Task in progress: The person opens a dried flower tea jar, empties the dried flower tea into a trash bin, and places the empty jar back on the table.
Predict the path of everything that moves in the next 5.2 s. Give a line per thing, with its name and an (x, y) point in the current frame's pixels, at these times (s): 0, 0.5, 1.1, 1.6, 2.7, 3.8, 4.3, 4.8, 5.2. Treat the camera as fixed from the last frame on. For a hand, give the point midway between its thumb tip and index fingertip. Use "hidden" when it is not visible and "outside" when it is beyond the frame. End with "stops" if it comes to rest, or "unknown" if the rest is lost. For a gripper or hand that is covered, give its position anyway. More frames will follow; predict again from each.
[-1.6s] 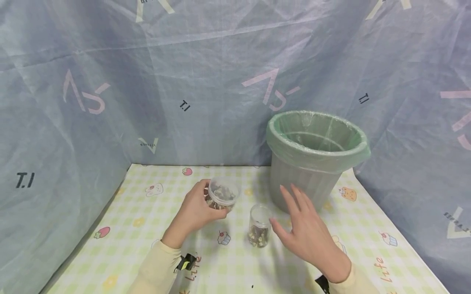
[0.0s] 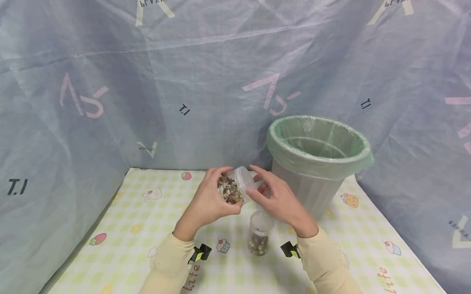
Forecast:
wide clear jar of dried flower tea: (232, 188) (237, 191) (238, 193) stops
round translucent jar lid: (245, 182) (250, 184) (249, 186) (250, 187) (250, 187) (250, 189) stops
left hand: (238, 186) (241, 191) (241, 193) (242, 193) (241, 194) stops
right hand: (249, 178) (248, 181) (246, 182) (248, 182) (247, 183) (246, 186) (246, 187) (246, 189) (247, 191)

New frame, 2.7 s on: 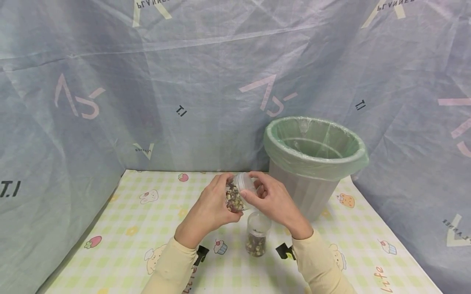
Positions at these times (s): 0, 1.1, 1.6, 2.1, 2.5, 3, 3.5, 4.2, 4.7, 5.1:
right hand: (244, 184) (243, 187) (243, 187) (243, 189) (244, 191) (246, 195) (248, 198) (244, 186) (245, 182) (247, 180)

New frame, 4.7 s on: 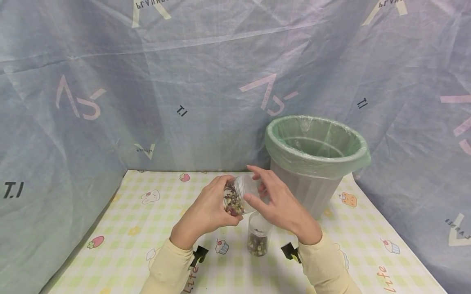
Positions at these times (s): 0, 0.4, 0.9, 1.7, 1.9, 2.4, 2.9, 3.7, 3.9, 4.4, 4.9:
right hand: (246, 182) (248, 180) (246, 183) (244, 185) (244, 186) (244, 187) (243, 188) (244, 190) (244, 191) (243, 193) (245, 195)

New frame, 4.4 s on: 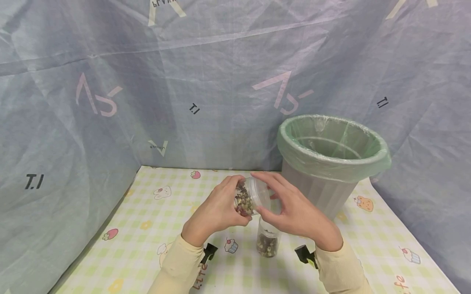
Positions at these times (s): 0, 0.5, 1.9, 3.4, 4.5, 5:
wide clear jar of dried flower tea: (246, 197) (246, 197) (246, 196) (224, 182) (204, 173) (201, 172)
round translucent jar lid: (260, 195) (260, 197) (263, 196) (259, 198) (239, 215) (227, 228)
left hand: (248, 199) (248, 199) (247, 199) (224, 184) (204, 175) (200, 174)
right hand: (254, 192) (257, 195) (261, 200) (256, 198) (234, 213) (223, 226)

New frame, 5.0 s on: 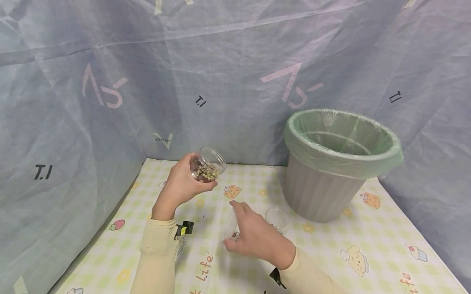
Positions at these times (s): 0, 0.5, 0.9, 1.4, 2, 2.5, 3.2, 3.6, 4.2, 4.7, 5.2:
round translucent jar lid: (233, 223) (228, 229) (228, 232) (228, 236) (233, 244) stops
right hand: (229, 221) (225, 226) (226, 228) (229, 233) (234, 248) (231, 252) (232, 253) (232, 250) (223, 241) (222, 228) (232, 214)

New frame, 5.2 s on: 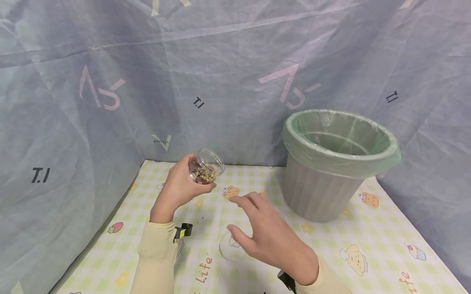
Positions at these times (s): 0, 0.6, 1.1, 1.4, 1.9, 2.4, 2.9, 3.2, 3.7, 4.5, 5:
wide clear jar of dried flower tea: (206, 167) (207, 168) (208, 168) (208, 167) (207, 167) (205, 167) (205, 166) (205, 166) (205, 166) (211, 165) (225, 151)
left hand: (205, 169) (207, 170) (208, 171) (206, 171) (206, 170) (205, 171) (205, 170) (206, 171) (205, 171) (211, 168) (226, 154)
right hand: (230, 215) (257, 193) (284, 176) (304, 162) (332, 148) (344, 151) (347, 160) (349, 160) stops

